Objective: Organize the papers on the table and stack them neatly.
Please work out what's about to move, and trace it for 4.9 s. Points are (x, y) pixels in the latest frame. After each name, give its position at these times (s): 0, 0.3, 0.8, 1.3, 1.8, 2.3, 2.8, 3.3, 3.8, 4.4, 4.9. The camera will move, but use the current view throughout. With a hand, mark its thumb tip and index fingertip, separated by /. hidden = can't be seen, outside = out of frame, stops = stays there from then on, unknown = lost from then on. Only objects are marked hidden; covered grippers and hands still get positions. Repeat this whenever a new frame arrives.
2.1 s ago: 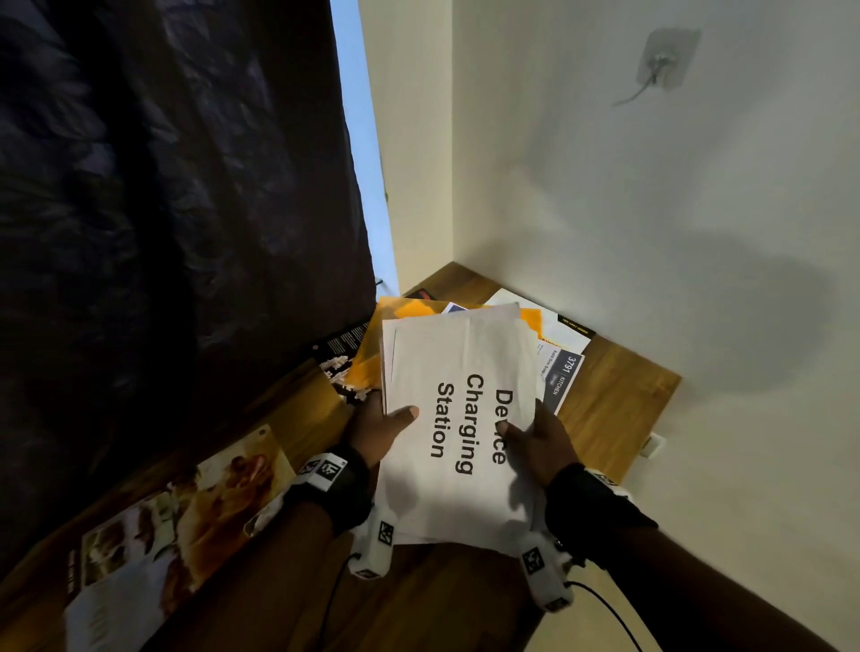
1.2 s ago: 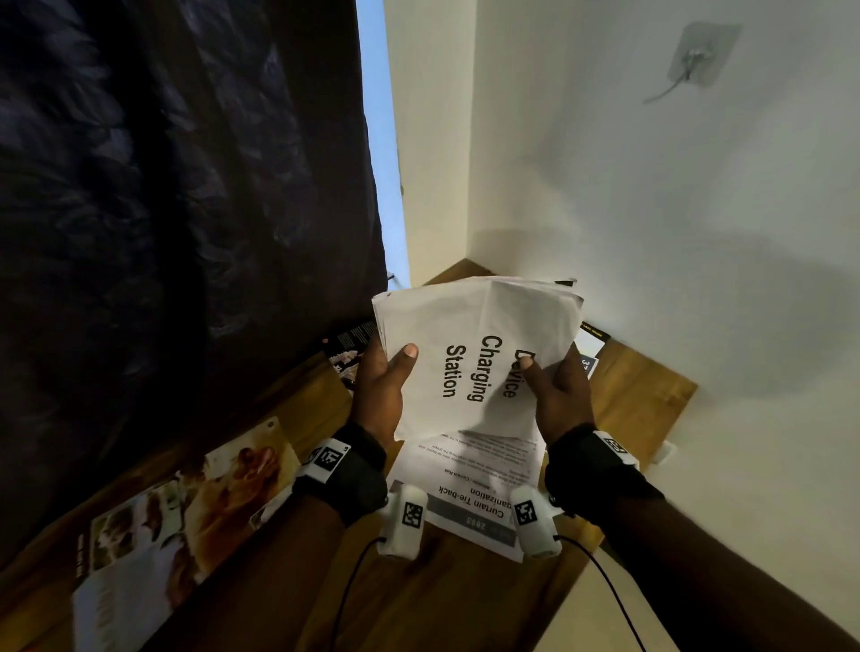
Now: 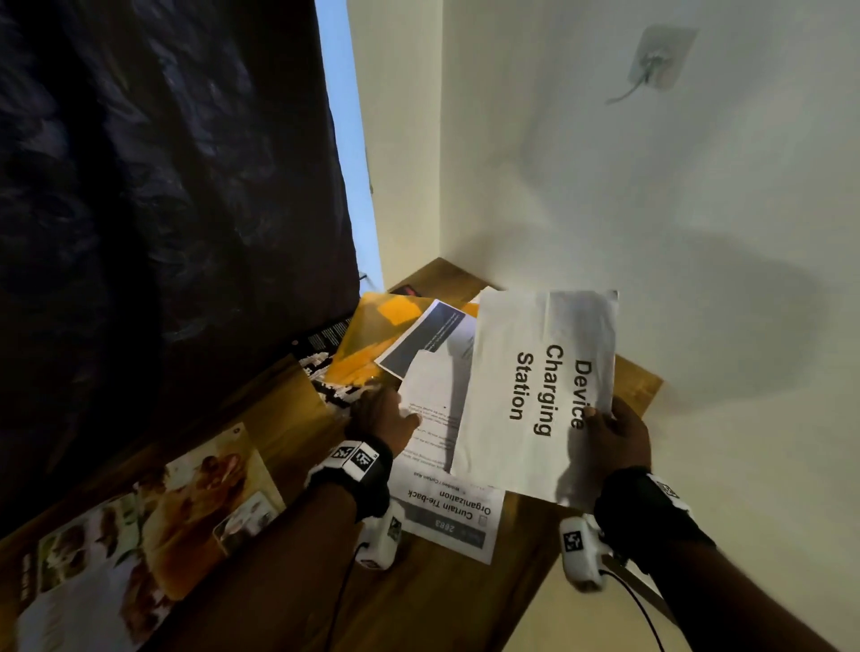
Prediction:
stack of white printed papers: (540, 393) (571, 413) (565, 422) (544, 421) (536, 398) (470, 415) (450, 420) (445, 443) (444, 481) (446, 448) (421, 465)
"Curtain Tie-back Organization" sheet: (441, 450) (447, 448) (440, 460) (411, 409) (464, 417) (476, 415) (460, 417) (460, 428) (492, 395) (481, 378) (444, 391)
left hand: (425, 414)/(405, 408) (428, 445)/(389, 405) (408, 431)/(392, 412) (356, 398)/(355, 382) (412, 420)/(412, 394) (421, 415)/(415, 392) (414, 422)/(399, 395) (386, 424)/(391, 410) (390, 426)/(382, 410) (386, 430)/(382, 413) (389, 410)/(381, 403)
right hand: (589, 410)/(587, 402) (619, 439)/(618, 432) (611, 444)/(611, 439) (591, 442)/(588, 435) (545, 421)/(541, 412) (521, 399)/(508, 398) (496, 405)/(493, 400) (506, 411)/(512, 409) (550, 401)/(537, 390) (522, 403)/(524, 398) (413, 414)/(427, 420)

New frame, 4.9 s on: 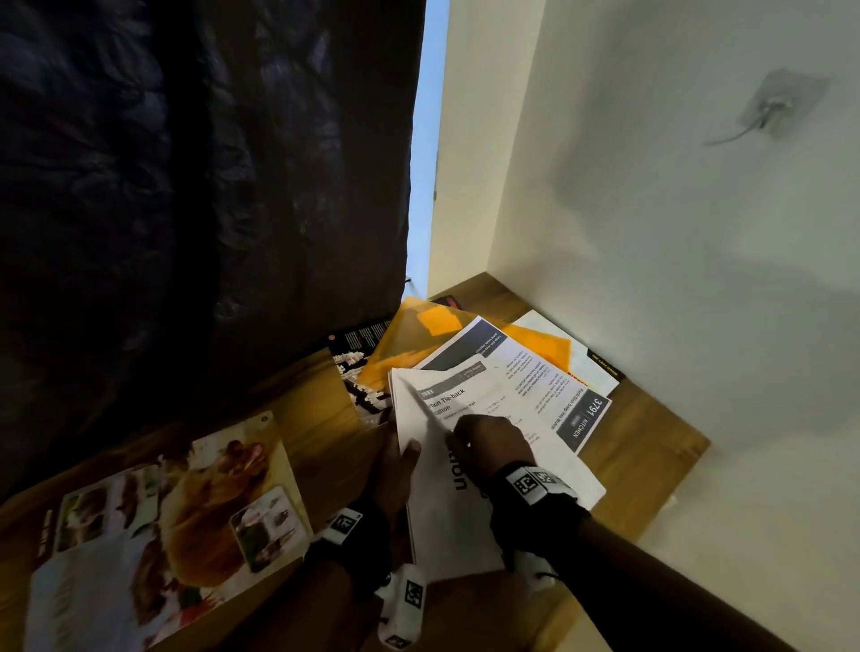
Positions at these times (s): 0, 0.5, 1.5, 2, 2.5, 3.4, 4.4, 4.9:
stack of white printed papers: (446, 491) (457, 528) (467, 476) (467, 473) (450, 461) (443, 455) (447, 449) (467, 406)
"Curtain Tie-back Organization" sheet: (490, 423) (465, 441) (468, 470) (467, 471) (450, 458) (443, 452) hidden hidden
"3791 Kitchen" sheet: (527, 380) (527, 380) (527, 380) (620, 374) (652, 359) (663, 330) (482, 420) (501, 404)
left hand: (423, 429)/(412, 417) (420, 451)/(407, 422) (430, 459)/(407, 418) (426, 463)/(415, 432) (410, 453)/(395, 421) (402, 449)/(389, 415) (401, 431)/(394, 415) (411, 403)/(405, 377)
right hand: (447, 437)/(460, 444) (518, 448)/(528, 423) (535, 475)/(538, 464) (570, 425)/(581, 432) (571, 426)/(578, 425) (584, 357)/(592, 359) (490, 384)/(495, 372) (510, 407)/(509, 390)

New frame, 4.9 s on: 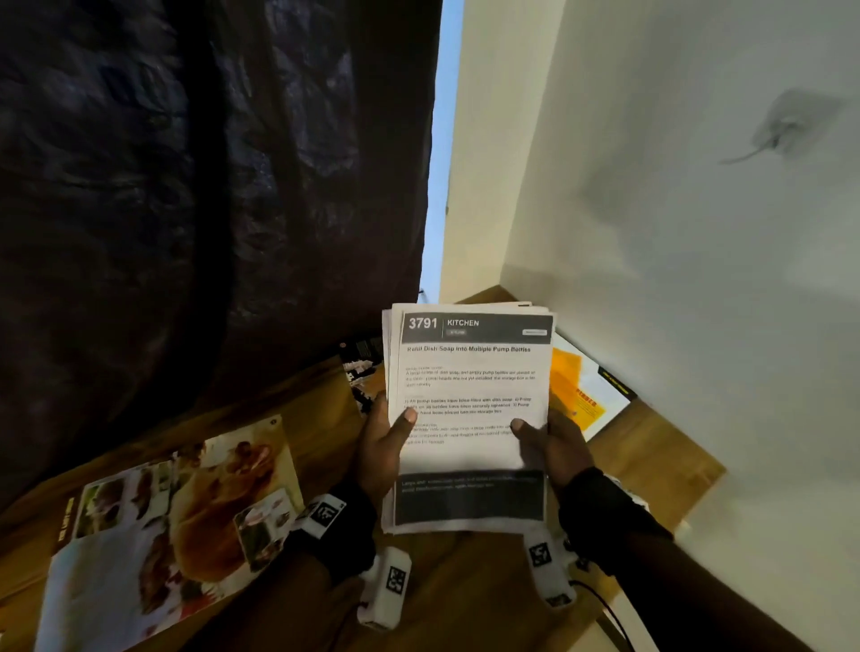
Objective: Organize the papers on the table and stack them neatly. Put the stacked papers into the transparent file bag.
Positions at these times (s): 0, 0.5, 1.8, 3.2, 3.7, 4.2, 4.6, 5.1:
stack of white printed papers: (469, 419) (500, 396) (477, 425) (200, 643) outside outside stops
left hand: (413, 414)/(409, 387) (435, 393)/(441, 371) (428, 453)/(423, 423) outside outside outside outside (408, 506)/(391, 472)
right hand: (513, 423)/(512, 405) (551, 397)/(566, 381) (539, 458)/(538, 453) (271, 633)/(279, 589) outside outside (312, 596)/(326, 553) (464, 460)/(460, 442)

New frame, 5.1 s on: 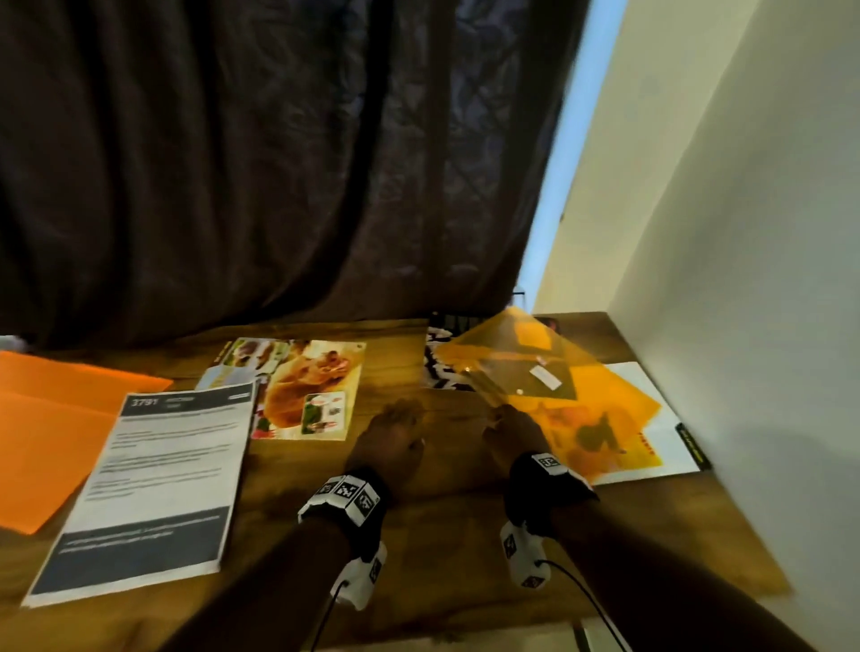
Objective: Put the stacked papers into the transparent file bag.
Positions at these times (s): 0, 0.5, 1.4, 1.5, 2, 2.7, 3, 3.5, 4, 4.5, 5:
transparent yellow-orange file bag: (551, 390) (551, 390) (535, 384) (524, 374) (436, 425) (262, 343) (205, 389) (99, 418) outside outside outside
left hand: (424, 436)/(426, 410) (512, 430)/(502, 410) (500, 400)/(502, 375) (488, 397)/(498, 373) (395, 374)/(407, 370) (72, 381)/(86, 372) (31, 416)/outside outside outside outside (110, 493)/(93, 455)
right hand: (489, 430)/(495, 418) (541, 455)/(556, 431) (549, 409)/(535, 387) (542, 397)/(521, 367) (426, 371)/(408, 357) (280, 284)/(292, 275) (236, 318)/(248, 316) (147, 373)/(154, 389) (15, 432)/(17, 436) (124, 420)/(136, 426) (230, 467)/(250, 435)

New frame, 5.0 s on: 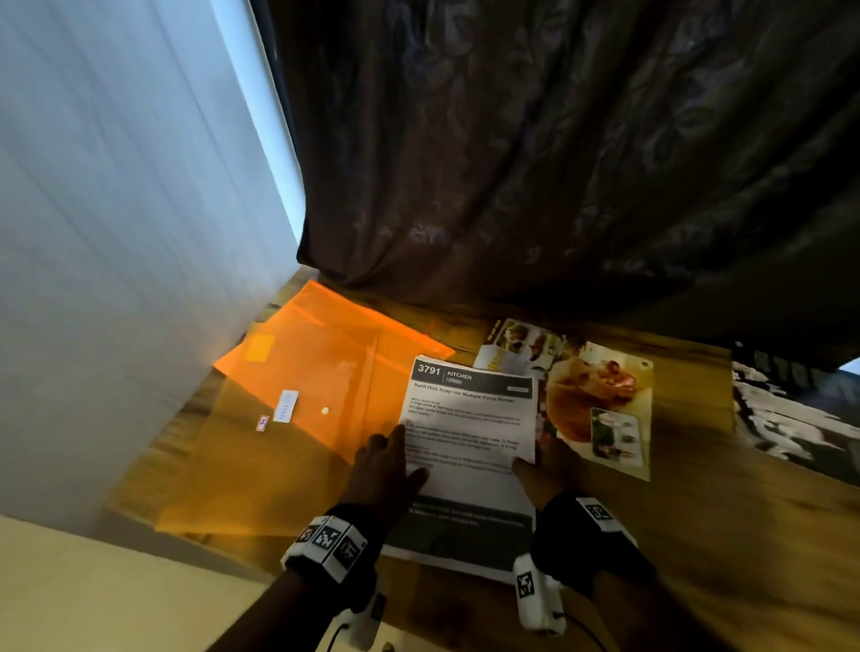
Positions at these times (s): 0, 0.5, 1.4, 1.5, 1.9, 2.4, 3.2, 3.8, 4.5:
stack of white printed papers: (466, 460) (467, 456) (477, 346) (484, 353) (492, 349) (456, 392) (429, 435) (402, 418) (419, 391)
left hand: (425, 464)/(405, 418) (427, 459)/(407, 410) (415, 358)/(415, 336) (419, 364)/(417, 341) (430, 377)/(425, 350) (405, 398)/(394, 368) (336, 431)/(338, 412) (343, 433)/(327, 391) (313, 438)/(307, 384)
right hand: (508, 464)/(520, 433) (508, 451)/(515, 433) (529, 362)/(542, 343) (530, 364)/(551, 344) (541, 372)/(556, 347) (508, 376)/(510, 365) (478, 416)/(472, 408) (442, 381)/(436, 376) (465, 372)/(458, 375)

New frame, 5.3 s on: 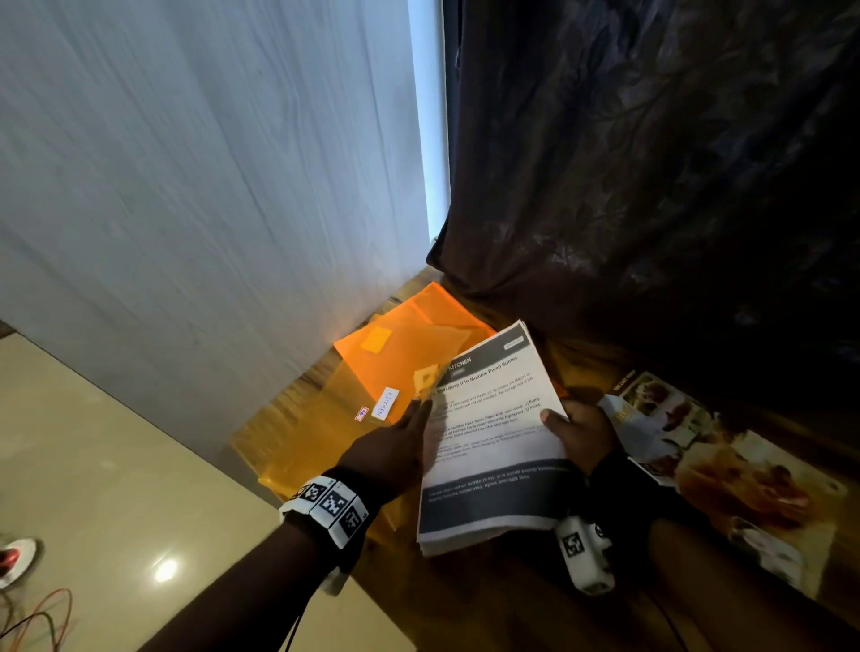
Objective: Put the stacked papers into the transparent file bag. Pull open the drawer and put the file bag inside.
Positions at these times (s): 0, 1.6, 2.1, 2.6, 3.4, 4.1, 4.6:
stack of white printed papers: (489, 437) (478, 440) (437, 409) (429, 411) (424, 421) stops
transparent yellow-orange file bag: (370, 423) (394, 428) (420, 421) (429, 421) (416, 441) stops
left hand: (424, 458)/(430, 394) (446, 466)/(455, 405) (480, 459)/(480, 408) (492, 487)/(497, 430) (410, 499)/(409, 481) (317, 578)/(331, 565) (297, 507)/(332, 533)
right hand: (546, 413)/(541, 406) (521, 438)/(519, 434) (496, 433)/(491, 429) (493, 439)/(489, 423) (493, 486)/(495, 490) (377, 651)/outside (403, 627)/(413, 621)

